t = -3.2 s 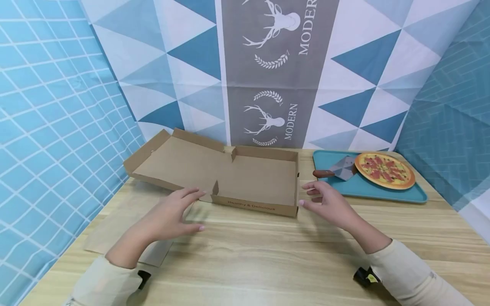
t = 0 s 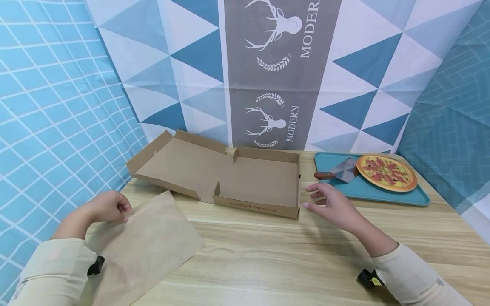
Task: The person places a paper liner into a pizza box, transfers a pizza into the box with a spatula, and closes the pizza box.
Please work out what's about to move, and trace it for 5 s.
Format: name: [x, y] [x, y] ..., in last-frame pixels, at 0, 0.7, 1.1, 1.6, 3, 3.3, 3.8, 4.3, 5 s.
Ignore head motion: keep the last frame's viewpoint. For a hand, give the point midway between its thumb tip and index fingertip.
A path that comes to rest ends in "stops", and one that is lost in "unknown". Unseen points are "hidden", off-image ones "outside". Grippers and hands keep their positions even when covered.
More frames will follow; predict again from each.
brown paper liner sheet: [142, 251] [174, 233] [185, 227] [208, 214] [257, 179] [263, 179] [266, 178] [259, 173] [251, 159]
left hand: [120, 219] [147, 200] [158, 192] [173, 185] [212, 177] [214, 179] [219, 169] [216, 166] [210, 151]

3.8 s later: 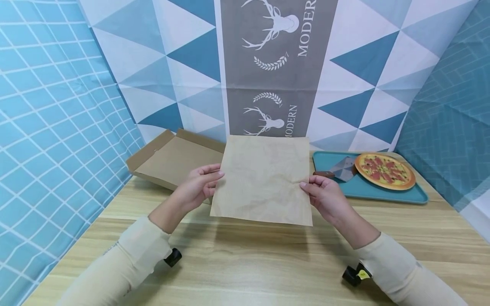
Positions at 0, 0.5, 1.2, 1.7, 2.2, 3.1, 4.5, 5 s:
brown paper liner sheet: [264, 178] [257, 174] [248, 160] [258, 164] [256, 167] [260, 177] [261, 182] [262, 183]
left hand: [217, 170] [213, 167] [208, 152] [222, 152] [224, 153] [230, 164] [225, 176] [239, 186]
right hand: [300, 184] [296, 186] [298, 190] [294, 190] stops

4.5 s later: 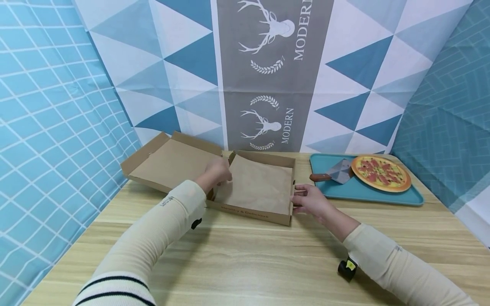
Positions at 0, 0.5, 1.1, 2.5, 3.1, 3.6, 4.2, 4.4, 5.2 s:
metal spatula with wooden handle: [338, 173] [338, 173] [338, 173] [338, 173] [339, 173] [331, 176] [311, 167] [299, 165] [276, 167]
left hand: [222, 178] [236, 188] [243, 202] [256, 194] [255, 195] [256, 197] [265, 198] [273, 193] [278, 186]
right hand: [290, 193] [290, 193] [290, 191] [320, 180] [314, 177] [307, 183] [293, 197] [288, 200] [281, 207]

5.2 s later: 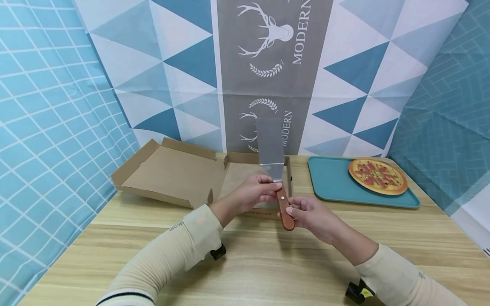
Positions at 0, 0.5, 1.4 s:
metal spatula with wooden handle: [275, 169] [268, 163] [304, 164]
left hand: [277, 188] [282, 186] [325, 182]
right hand: [279, 209] [286, 195] [331, 196]

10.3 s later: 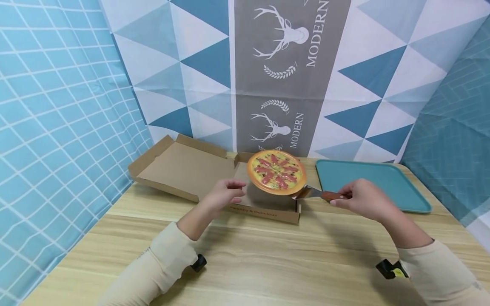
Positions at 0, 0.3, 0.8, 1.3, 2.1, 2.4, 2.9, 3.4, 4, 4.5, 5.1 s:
metal spatula with wooden handle: [304, 193] [297, 195] [291, 197] [286, 199] [291, 198] [291, 197] [291, 197] [292, 195] [298, 195] [306, 195] [315, 193]
round pizza: [276, 172] [270, 175] [263, 180] [260, 183] [266, 184] [265, 184] [265, 184] [266, 183] [266, 184] [266, 186] [264, 187]
left hand: [240, 189] [227, 185] [217, 188] [218, 194] stops
right hand: [331, 207] [322, 206] [314, 207] [311, 205] [317, 199] [315, 200] [312, 200] [315, 194] [329, 189] [337, 183] [349, 176]

